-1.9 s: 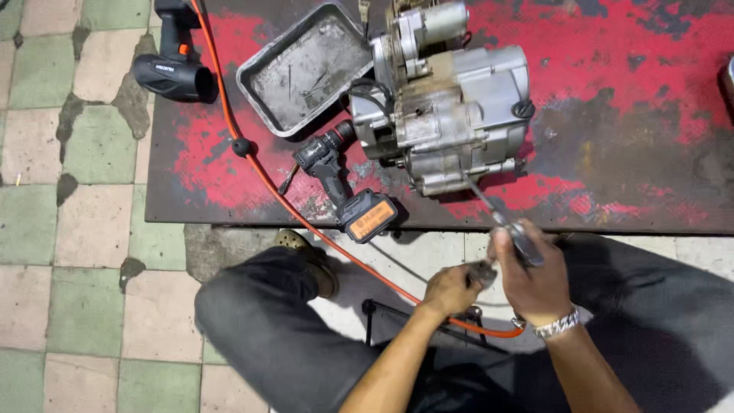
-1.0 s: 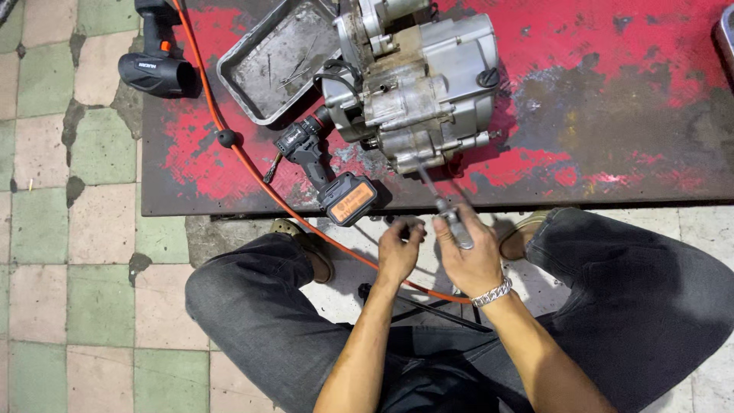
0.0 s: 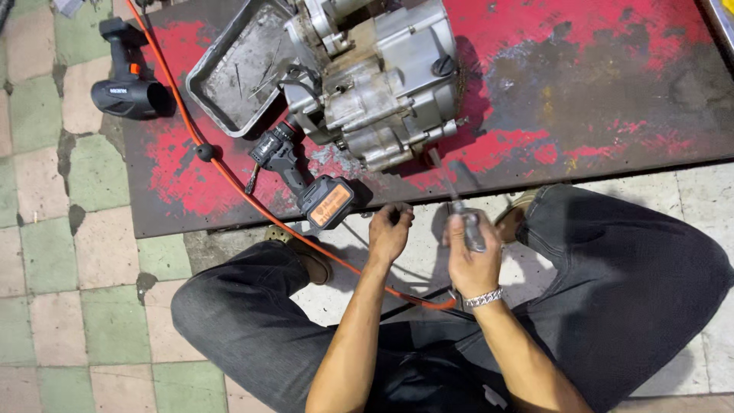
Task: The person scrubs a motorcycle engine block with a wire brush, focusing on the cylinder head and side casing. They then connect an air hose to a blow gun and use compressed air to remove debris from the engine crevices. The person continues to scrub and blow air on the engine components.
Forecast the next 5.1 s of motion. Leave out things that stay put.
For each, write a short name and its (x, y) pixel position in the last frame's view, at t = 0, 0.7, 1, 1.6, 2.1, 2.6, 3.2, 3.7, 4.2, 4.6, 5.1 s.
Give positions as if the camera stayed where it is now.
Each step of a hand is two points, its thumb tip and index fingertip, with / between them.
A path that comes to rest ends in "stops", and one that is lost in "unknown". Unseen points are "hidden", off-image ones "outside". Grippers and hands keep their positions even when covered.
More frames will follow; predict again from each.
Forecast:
silver motorcycle engine: (376, 78) (376, 78) (376, 78) (376, 78) (371, 82) (370, 77) (405, 87) (382, 88) (386, 88) (389, 80) (389, 80)
metal air blow gun on orange hose: (468, 223) (523, 191) (557, 139) (524, 127) stops
red-handled wire brush: hidden hidden hidden (494, 131) (509, 118) (505, 106) (545, 41) (531, 60) (490, 131) (498, 121) (403, 93)
cordless drill with orange battery label: (298, 176) (298, 176) (298, 176) (298, 176) (307, 183) (266, 171) stops
left hand: (410, 210)/(410, 210) (447, 189)/(441, 166) (448, 177)/(452, 162) (389, 189)/(395, 180) (318, 178)/(274, 174) (275, 132)/(254, 130) (341, 147)/(342, 141) (383, 167)/(378, 168) (424, 185)/(373, 157) (424, 195)/(404, 170) (446, 219)/(438, 190)
right hand: (451, 218)/(449, 226) (525, 171)/(509, 185) (573, 119)/(553, 131) (468, 157)/(467, 160) (451, 144)/(468, 133) (455, 137)/(468, 129) (504, 83)/(519, 69) (525, 118)/(538, 125) (480, 174)/(487, 162) (492, 181)/(508, 160) (428, 157)/(423, 111)

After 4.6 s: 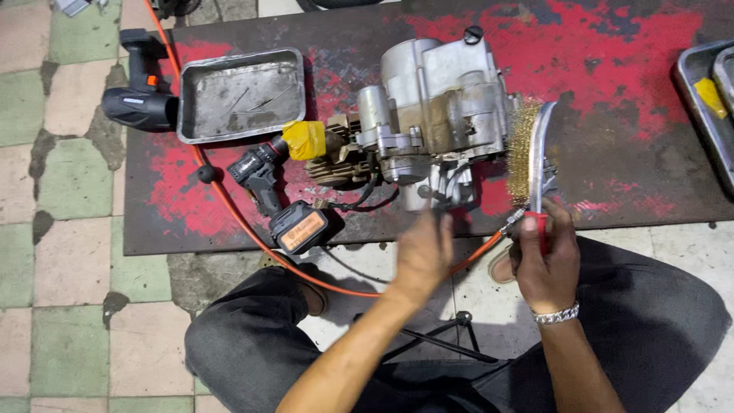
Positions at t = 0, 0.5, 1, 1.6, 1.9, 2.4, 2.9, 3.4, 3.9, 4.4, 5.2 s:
red-handled wire brush: (532, 166) (445, 131) (450, 129) (453, 91) (462, 136) (451, 116) (450, 124) (470, 155) (451, 114) (472, 139) (454, 179)
left hand: (446, 227)/(428, 202) (460, 251)/(454, 223) (467, 251)/(460, 231) (467, 241)/(456, 208) (465, 244)/(454, 204) (467, 241)/(459, 206) (465, 240)/(456, 200) (465, 238)/(457, 197) (462, 230)/(451, 189) (457, 239)/(452, 197) (461, 244)/(457, 221)
right hand: (525, 220)/(536, 201) (463, 192)/(462, 149) (452, 169)/(463, 130) (459, 140)/(468, 100) (465, 174)/(474, 141) (463, 156)/(467, 123) (475, 180)/(470, 143) (493, 181)/(482, 146) (472, 123)/(464, 98) (488, 172)/(487, 139) (456, 207)/(466, 172)

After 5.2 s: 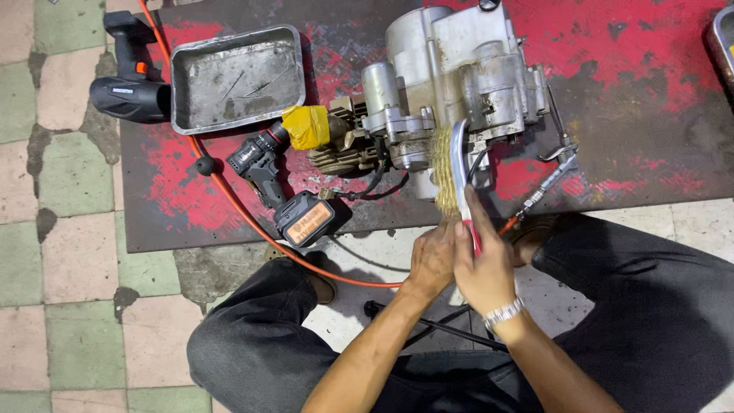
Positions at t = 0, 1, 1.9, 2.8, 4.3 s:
red-handled wire brush: (455, 178) (461, 131) (423, 156) (445, 153) (432, 135)
left hand: (464, 240)/(459, 216) (471, 243)/(464, 222) (374, 134)/(367, 108) (371, 146)/(364, 121) (423, 185)/(420, 196)
right hand: (458, 209)/(468, 169) (461, 181)/(473, 140) (434, 205)/(442, 162) (448, 195)/(464, 157) (482, 190)/(497, 149)

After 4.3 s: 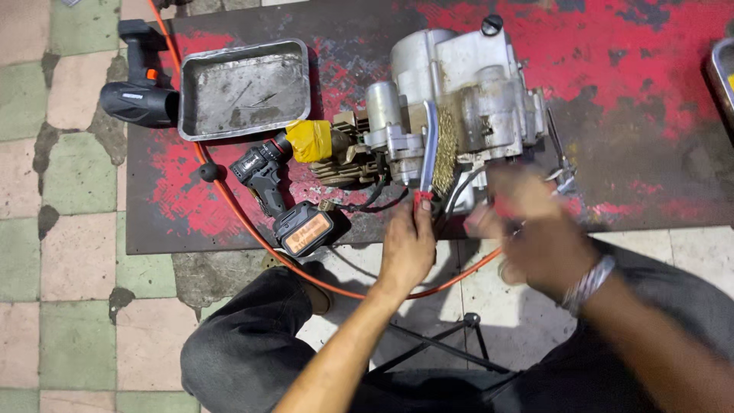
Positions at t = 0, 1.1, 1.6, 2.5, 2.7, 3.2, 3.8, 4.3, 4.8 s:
red-handled wire brush: (436, 155) (452, 159) (446, 145) (442, 125) (448, 115) (463, 95) (461, 86) (438, 115) (442, 157)
left hand: (425, 204)/(422, 214) (457, 213)/(452, 214) (451, 197)/(439, 206) (447, 176)/(443, 183) (455, 160)/(451, 165) (464, 150)/(449, 153) (450, 157)/(437, 152) (450, 167)/(444, 172) (463, 192)/(455, 193)
right hand: (484, 212)/(500, 173) (510, 125)/(520, 87) (509, 123)/(519, 85) (510, 125)/(521, 88) (506, 123)/(518, 87) (508, 125)/(520, 89) (506, 128)/(517, 92) (505, 128)/(517, 91) (500, 129)/(511, 93)

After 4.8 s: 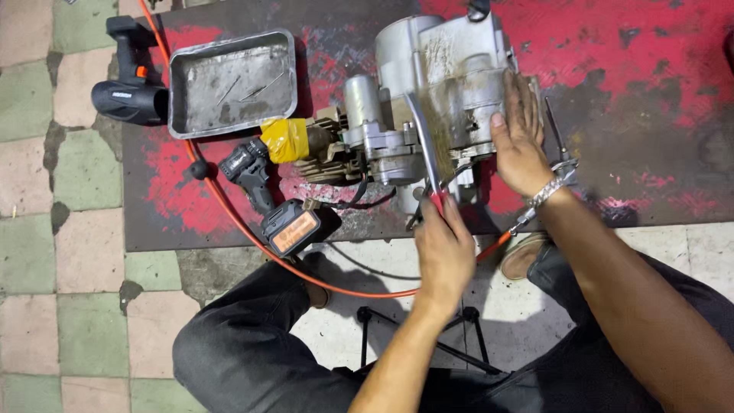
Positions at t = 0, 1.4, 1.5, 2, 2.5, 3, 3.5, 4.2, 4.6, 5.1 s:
red-handled wire brush: (428, 149) (463, 67) (467, 122) (464, 152) (471, 138) (466, 73) (491, 50) (479, 112) (499, 26) (481, 253)
left hand: (450, 188)/(443, 188) (463, 135)/(453, 140) (466, 182)/(454, 182) (465, 198)/(452, 198) (466, 183)/(457, 182) (461, 132)/(445, 136) (453, 117)/(438, 107) (434, 157)/(416, 144) (470, 93)/(450, 90) (434, 280)/(421, 264)
right hand: (496, 116)/(510, 74) (497, 115)/(512, 70) (495, 114)/(512, 68) (494, 116)/(512, 70) (495, 118)/(513, 72) (491, 115)/(509, 69) (491, 119)/(513, 73) (518, 150)/(527, 88) (550, 152)/(557, 135) (550, 174)/(556, 178)

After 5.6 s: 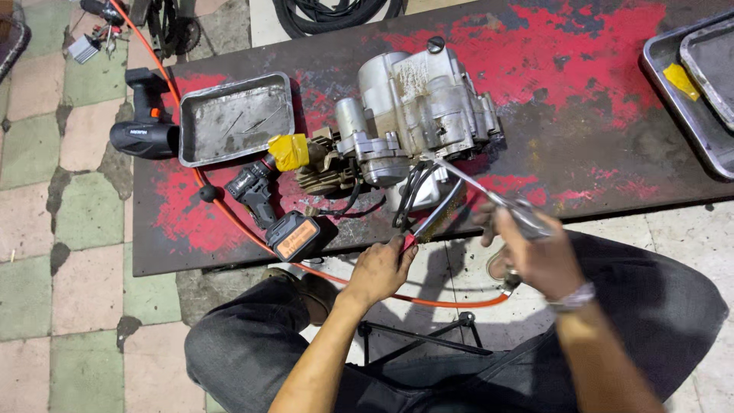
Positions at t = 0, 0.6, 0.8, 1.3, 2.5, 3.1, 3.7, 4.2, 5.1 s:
silver motorcycle engine: (401, 132) (401, 132) (401, 132) (401, 132) (401, 132) (408, 126) (396, 104) (388, 103) (388, 103)
metal air blow gun on orange hose: (522, 216) (448, 178) (444, 171) (504, 190) (563, 164) (570, 165) stops
red-handled wire brush: (436, 216) (419, 234) (414, 237) (427, 227) (505, 145) stops
cordless drill with orange battery label: (267, 210) (267, 210) (267, 210) (267, 210) (267, 210) (267, 210) (267, 210) (267, 210) (279, 255)
left hand: (414, 248)/(402, 244) (413, 252)/(401, 248) (413, 253)/(401, 249) (415, 255)/(402, 253) (493, 194)/(472, 175) (400, 205)/(403, 204) (373, 141)/(390, 160) (355, 180)/(364, 190) (303, 261)/(278, 262)
right hand: (497, 215)/(483, 215) (432, 175)/(449, 183) (432, 164)/(457, 161) (497, 172)/(496, 204) (577, 159)/(572, 160) (463, 180)/(444, 182) (435, 128)/(417, 144) (439, 159)/(421, 169) (295, 270)/(301, 229)

